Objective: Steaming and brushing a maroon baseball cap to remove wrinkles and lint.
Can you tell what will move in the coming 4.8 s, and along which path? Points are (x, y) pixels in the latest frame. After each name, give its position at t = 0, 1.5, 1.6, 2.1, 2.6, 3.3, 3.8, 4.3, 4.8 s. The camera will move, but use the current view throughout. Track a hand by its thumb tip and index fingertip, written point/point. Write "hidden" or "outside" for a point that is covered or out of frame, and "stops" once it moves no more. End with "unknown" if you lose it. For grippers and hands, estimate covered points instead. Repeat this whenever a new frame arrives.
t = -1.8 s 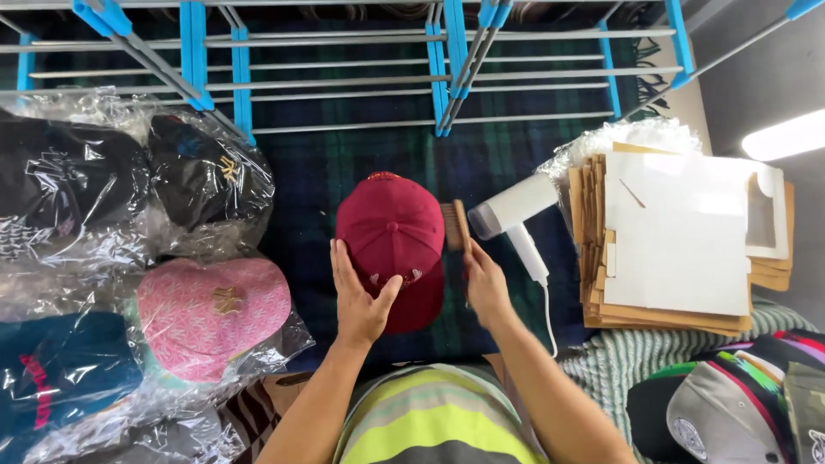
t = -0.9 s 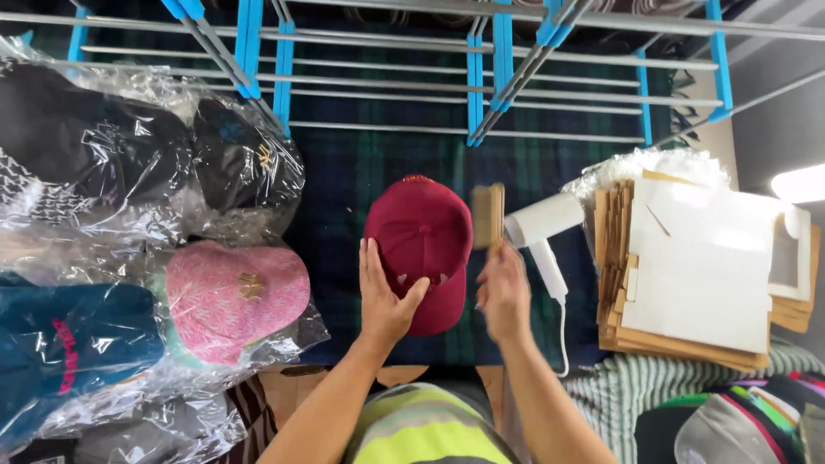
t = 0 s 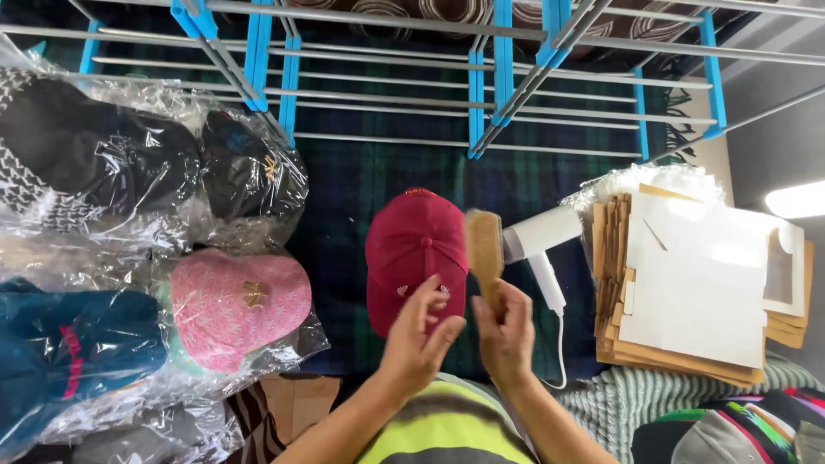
wooden brush: (485, 255) (436, 206) (422, 204) (355, 274) (385, 227) (423, 202) (390, 230) (430, 182) (490, 273)
maroon baseball cap: (416, 258) (418, 272) (419, 270) (419, 261) (421, 264) (420, 267) (428, 236) (421, 258) (419, 264)
left hand: (458, 323)/(437, 278) (422, 222)/(416, 192) (406, 217)/(402, 193) (351, 290)/(342, 279) (373, 251)/(365, 232) (400, 220)/(401, 199) (416, 245)/(399, 243) (410, 280)/(383, 244) (381, 301)/(381, 293)
right hand: (476, 303)/(496, 286) (473, 241)/(473, 235) (466, 233)/(470, 221) (465, 227)/(472, 212) (462, 230)/(471, 213) (468, 228)/(473, 214) (408, 279)/(412, 235) (452, 180)/(452, 188) (503, 291)/(499, 293)

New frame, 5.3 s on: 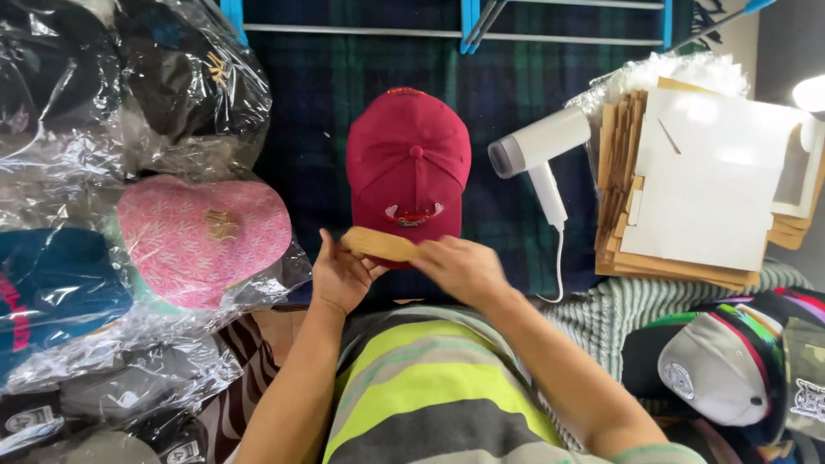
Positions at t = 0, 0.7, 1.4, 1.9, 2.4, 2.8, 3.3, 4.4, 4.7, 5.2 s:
wooden brush: (385, 246) (431, 260) (510, 171) (517, 223) (443, 224) (505, 214) stops
white handheld steamer: (540, 143) (540, 143) (540, 143) (540, 143) (540, 143) (540, 143) (543, 144) (154, 37) (371, 88) (470, 67)
maroon baseball cap: (409, 174) (413, 175) (413, 178) (412, 176) (412, 176) (412, 176) (412, 176) (405, 187) stops
left hand: (321, 229)/(362, 232) (366, 233)/(369, 223) (361, 232)/(363, 223) (357, 240)/(360, 245) (450, 293)/(444, 246) (422, 277)/(424, 258) (417, 262)/(417, 243) (167, 95)/(129, 17) (344, 147)/(320, 109) (430, 122)/(409, 89)
right hand: (416, 261)/(419, 252) (470, 262)/(470, 265) (513, 200)/(516, 208) (516, 260)/(527, 250) (455, 269)/(474, 256) (508, 249)/(513, 246) (524, 210)/(546, 183) (411, 168)/(451, 100) (405, 181)/(457, 113) (408, 181)/(463, 119)

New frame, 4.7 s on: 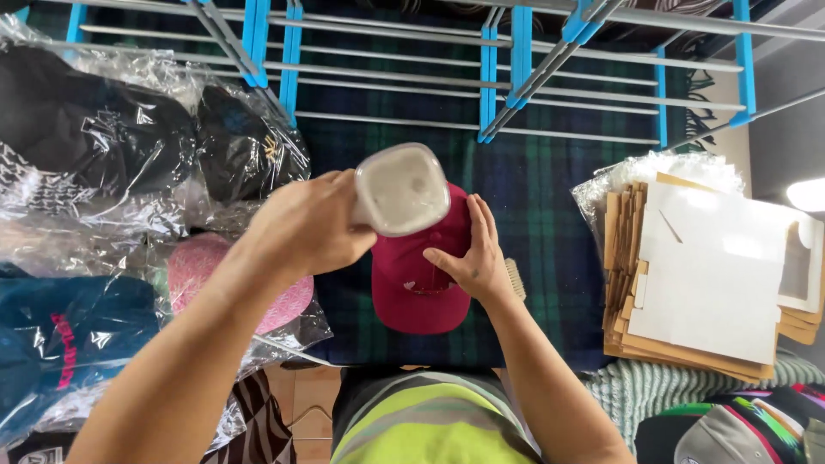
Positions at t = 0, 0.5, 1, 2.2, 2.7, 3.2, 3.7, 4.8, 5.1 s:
white handheld steamer: (401, 191) (483, 173) (473, 172) (451, 135) (366, 165) (475, 169) (342, 166) (391, 154) (476, 118)
left hand: (374, 235)/(356, 200) (448, 214)/(431, 184) (429, 207)/(420, 182) (435, 170)/(414, 161) (375, 207)/(346, 196) (440, 210)/(422, 190) (336, 198)/(322, 207) (389, 204)/(358, 193) (458, 152)/(426, 143)
right hand: (422, 256)/(471, 197) (424, 254)/(476, 201) (427, 258)/(479, 201) (440, 242)/(481, 200) (450, 233)/(481, 197) (472, 211)/(476, 193) (471, 208)/(472, 190) (478, 210)/(471, 193) (484, 212)/(471, 200)

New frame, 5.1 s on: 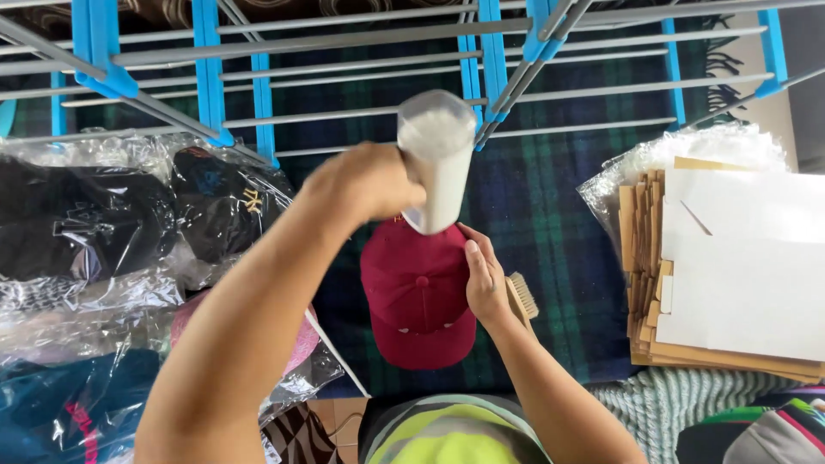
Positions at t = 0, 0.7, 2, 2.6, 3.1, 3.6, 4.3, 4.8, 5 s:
white handheld steamer: (434, 161) (458, 170) (320, 208) (327, 292) (327, 290) (324, 309) (375, 269) (311, 303) (328, 313)
maroon baseball cap: (419, 289) (419, 291) (413, 296) (412, 297) (412, 295) (414, 294) (410, 304) (413, 292) (408, 293)
left hand: (425, 194)/(395, 182) (426, 213)/(401, 195) (315, 245)/(304, 255) (335, 319)/(334, 323) (329, 320)/(334, 325) (327, 335)/(304, 348) (355, 317)/(326, 289) (314, 328)/(310, 317) (339, 338)/(340, 349)
right hand: (472, 241)/(460, 224) (476, 240)/(462, 234) (454, 233)/(442, 219) (456, 236)/(443, 222) (452, 234)/(440, 221) (441, 244)/(445, 217) stops

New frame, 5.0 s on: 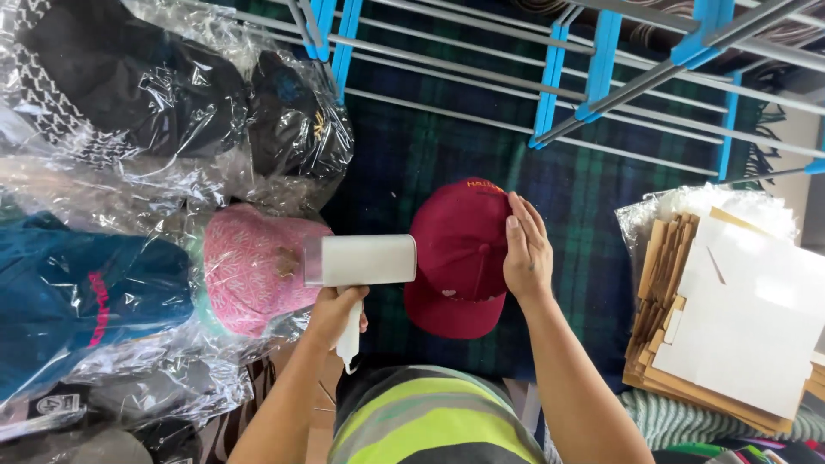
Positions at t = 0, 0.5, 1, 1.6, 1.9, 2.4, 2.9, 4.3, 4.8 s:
white handheld steamer: (361, 260) (380, 173) (436, 286) (597, 260) (564, 200) (528, 206) (565, 208) (572, 274) (563, 269)
maroon baseball cap: (460, 258) (459, 256) (498, 257) (464, 254) (464, 261) stops
left hand: (368, 287)/(363, 299) (372, 202)/(362, 211) (453, 336)/(455, 313) (474, 178)/(477, 167) (472, 180)/(470, 181) (461, 180)/(463, 183) (454, 176)/(454, 178) (478, 183)/(471, 174) (477, 183)/(472, 176)
right hand: (512, 218)/(511, 194) (517, 216)/(515, 194) (462, 394)/(458, 330) (602, 303)/(602, 337) (551, 249)/(577, 234) (538, 257)/(566, 236) (581, 229)/(572, 242) (578, 308)/(608, 312) (569, 305)/(599, 298)

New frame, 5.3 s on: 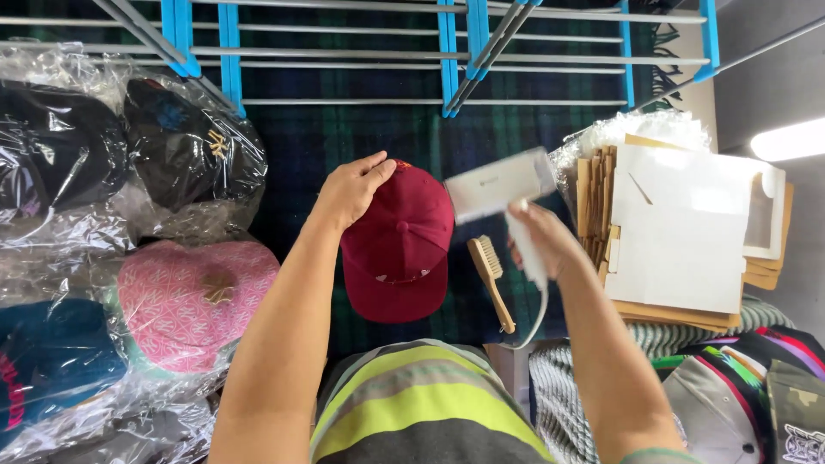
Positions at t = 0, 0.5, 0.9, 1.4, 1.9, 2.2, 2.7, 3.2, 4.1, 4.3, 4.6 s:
white handheld steamer: (500, 187) (501, 207) (510, 222) (474, 159) (486, 162) (459, 146) (488, 157) (488, 202) (467, 185) (433, 149) (463, 131)
left hand: (390, 164)/(385, 156) (390, 162)/(384, 155) (387, 165)/(381, 157) (391, 162)/(385, 160) (391, 162)/(377, 153) (392, 161)/(364, 145) (394, 163)/(370, 152) (394, 161)/(361, 147) (373, 163)/(379, 163) (379, 170)/(387, 170) (369, 170)/(383, 166)
right hand: (512, 206)/(507, 217) (506, 224)/(496, 240) (515, 248)/(508, 251) (493, 173)/(487, 187) (505, 179)/(503, 193) (477, 154)/(478, 171) (510, 177)/(510, 192) (501, 216)/(494, 229) (466, 233)/(494, 209) (431, 198)/(456, 174) (474, 166)/(492, 153)

